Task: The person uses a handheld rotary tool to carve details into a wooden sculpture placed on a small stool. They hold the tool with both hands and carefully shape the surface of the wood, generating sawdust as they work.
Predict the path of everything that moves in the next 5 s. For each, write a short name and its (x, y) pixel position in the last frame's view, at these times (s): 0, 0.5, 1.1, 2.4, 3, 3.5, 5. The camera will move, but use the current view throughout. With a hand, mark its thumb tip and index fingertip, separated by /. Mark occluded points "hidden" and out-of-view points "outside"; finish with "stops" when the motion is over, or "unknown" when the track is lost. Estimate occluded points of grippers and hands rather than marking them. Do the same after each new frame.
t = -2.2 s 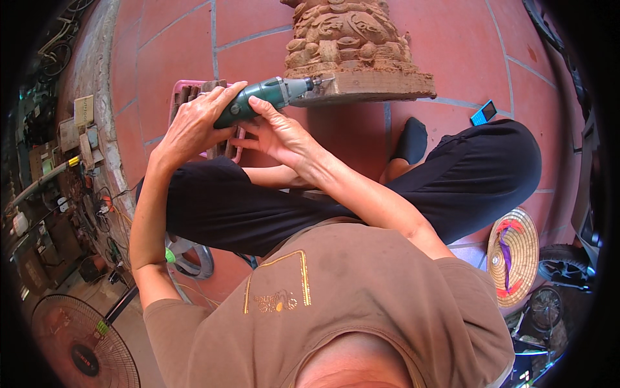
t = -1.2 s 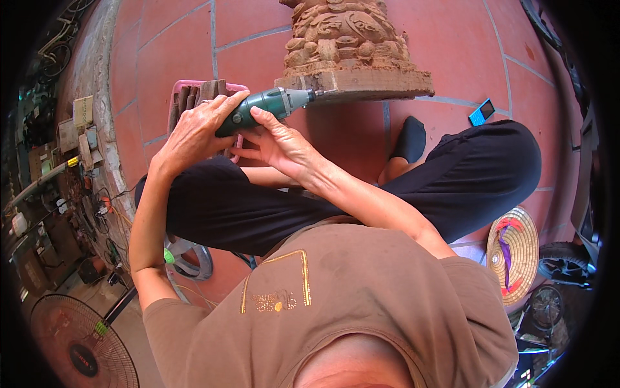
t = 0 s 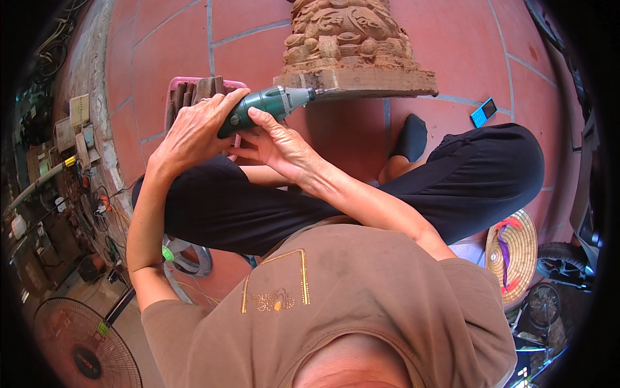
green handheld rotary tool: (265, 105) (266, 107) (264, 103) (263, 93) (262, 89) (270, 80) (266, 80)
left hand: (227, 134)/(244, 90) (222, 138)/(247, 89) (223, 131)/(245, 85) (221, 123)/(242, 75) (222, 118)/(242, 71) (218, 108)/(249, 57) (209, 111)/(243, 59)
right hand: (253, 109)/(241, 109) (253, 114)/(242, 108) (251, 109)/(240, 104) (249, 96)/(237, 96) (249, 94)/(237, 90) (259, 82)/(243, 78) (260, 77)/(238, 79)

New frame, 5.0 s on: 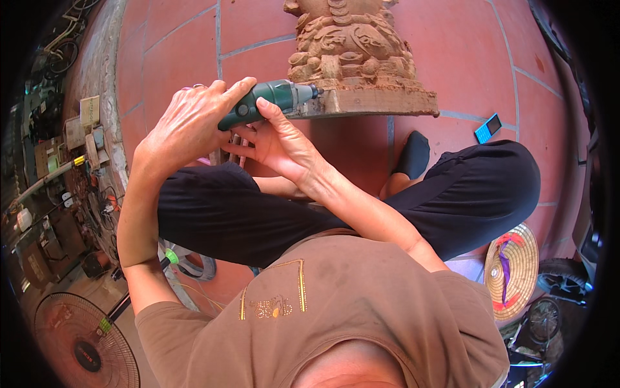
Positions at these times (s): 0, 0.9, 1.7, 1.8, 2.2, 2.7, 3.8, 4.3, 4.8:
green handheld rotary tool: (268, 101) (259, 107) (252, 106) (253, 106) (255, 107) (250, 111) (248, 111) (250, 105) (242, 107)
left hand: (215, 130)/(246, 80) (208, 141)/(237, 88) (202, 137)/(230, 88) (203, 137)/(232, 88) (207, 138)/(235, 89) (206, 143)/(229, 92) (205, 143)/(225, 93) (200, 136)/(230, 85) (196, 137)/(224, 87)
right hand: (262, 99)/(242, 99) (253, 109)/(233, 106) (244, 106)/(223, 106) (245, 107)/(226, 105) (249, 109)/(230, 105) (245, 110)/(223, 111) (243, 110)/(221, 110) (247, 101)/(225, 104) (239, 102)/(216, 104)

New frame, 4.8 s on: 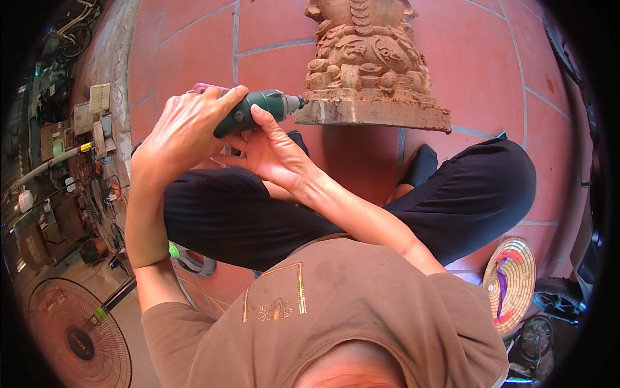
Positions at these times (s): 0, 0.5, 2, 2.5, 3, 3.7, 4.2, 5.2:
green handheld rotary tool: (259, 110) (260, 108) (248, 112) (257, 109) (284, 99) (316, 97) (316, 99) (303, 100)
left hand: (210, 136)/(242, 88) (215, 135)/(246, 86) (210, 149)/(228, 93) (206, 132)/(240, 87) (226, 123)/(266, 74) (259, 114)/(301, 69) (259, 117)/(298, 72) (247, 122)/(283, 73)
right hand: (258, 105)/(233, 104) (260, 105)/(235, 103) (244, 110)/(219, 105) (256, 106)/(228, 99) (283, 96)/(256, 93) (315, 94)/(291, 86) (317, 94)/(288, 87) (304, 96)/(273, 91)

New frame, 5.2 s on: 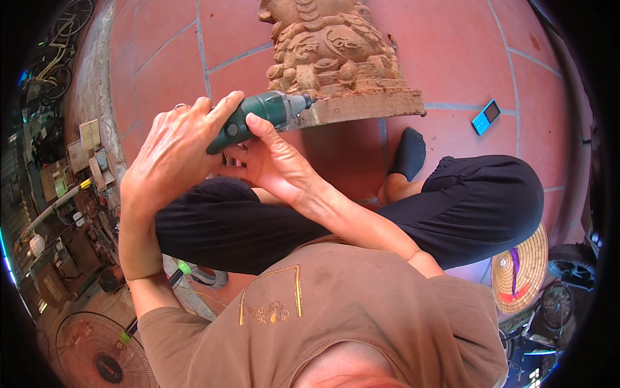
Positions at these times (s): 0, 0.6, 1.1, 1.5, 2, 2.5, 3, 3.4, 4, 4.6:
green handheld rotary tool: (258, 116) (274, 109) (263, 116) (262, 115) (279, 106) (271, 111) (261, 115) (277, 105) (262, 114) (274, 108)
left hand: (210, 150)/(234, 94) (222, 139)/(251, 85) (212, 150)/(238, 94) (211, 149)/(237, 90) (224, 138)/(255, 81) (220, 143)/(247, 87) (213, 148)/(237, 90) (225, 135)/(253, 81) (212, 149)/(236, 93) (222, 141)/(251, 83)
right hand: (253, 115)/(228, 114) (270, 107)/(245, 104) (260, 113)/(233, 114) (258, 112)/(231, 112) (275, 105)/(247, 100) (268, 108)/(240, 107) (260, 112)/(232, 112) (275, 103)/(246, 101) (258, 113)/(233, 114) (271, 105)/(245, 102)

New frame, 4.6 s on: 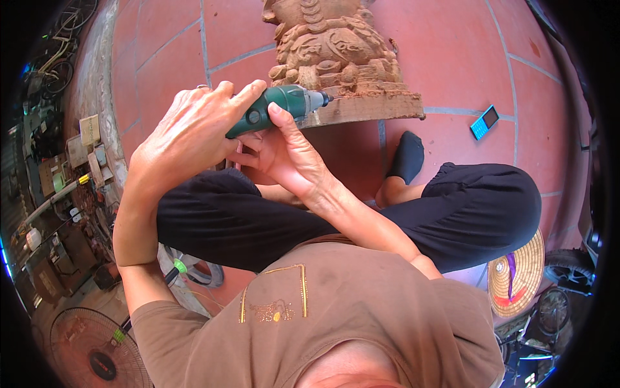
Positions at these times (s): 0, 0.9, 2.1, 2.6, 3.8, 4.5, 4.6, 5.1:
green handheld rotary tool: (276, 107) (254, 117) (259, 112) (253, 116) (287, 106) (268, 115) (264, 117) (284, 106)
left hand: (223, 138)/(254, 82) (206, 150)/(232, 96) (206, 144)/(235, 89) (205, 153)/(230, 95) (232, 134)/(265, 81) (216, 146)/(242, 92) (214, 148)/(238, 94) (229, 132)/(261, 80)
right hand: (274, 104)/(247, 100) (250, 116)/(225, 116) (256, 110)/(231, 110) (249, 115)/(226, 114) (284, 105)/(259, 99) (267, 112)/(238, 111) (260, 114)/(233, 115) (279, 107)/(257, 99)

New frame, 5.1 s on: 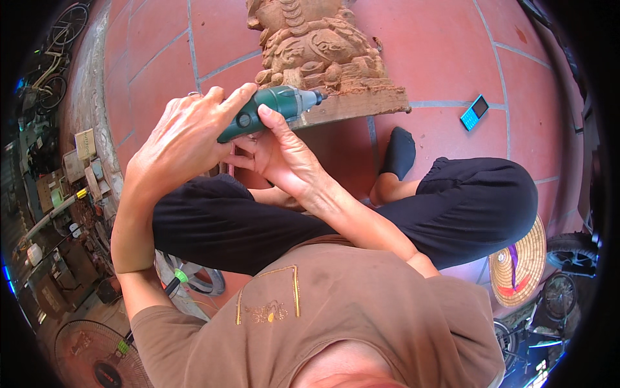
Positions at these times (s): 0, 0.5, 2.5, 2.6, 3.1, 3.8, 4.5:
green handheld rotary tool: (269, 109) (278, 106) (253, 153) (275, 152) (379, 113) (373, 6) (351, 29)
left hand: (218, 137)/(247, 84) (228, 136)/(257, 82) (256, 196)/(218, 152) (288, 197)/(245, 153) (392, 183)/(343, 117) (389, 99)/(312, 37) (388, 150)/(267, 67)
right hand: (264, 110)/(243, 103) (273, 106)/(250, 100) (233, 168)/(237, 148) (256, 168)/(262, 145) (366, 108)/(366, 103) outside outside/(341, 4)

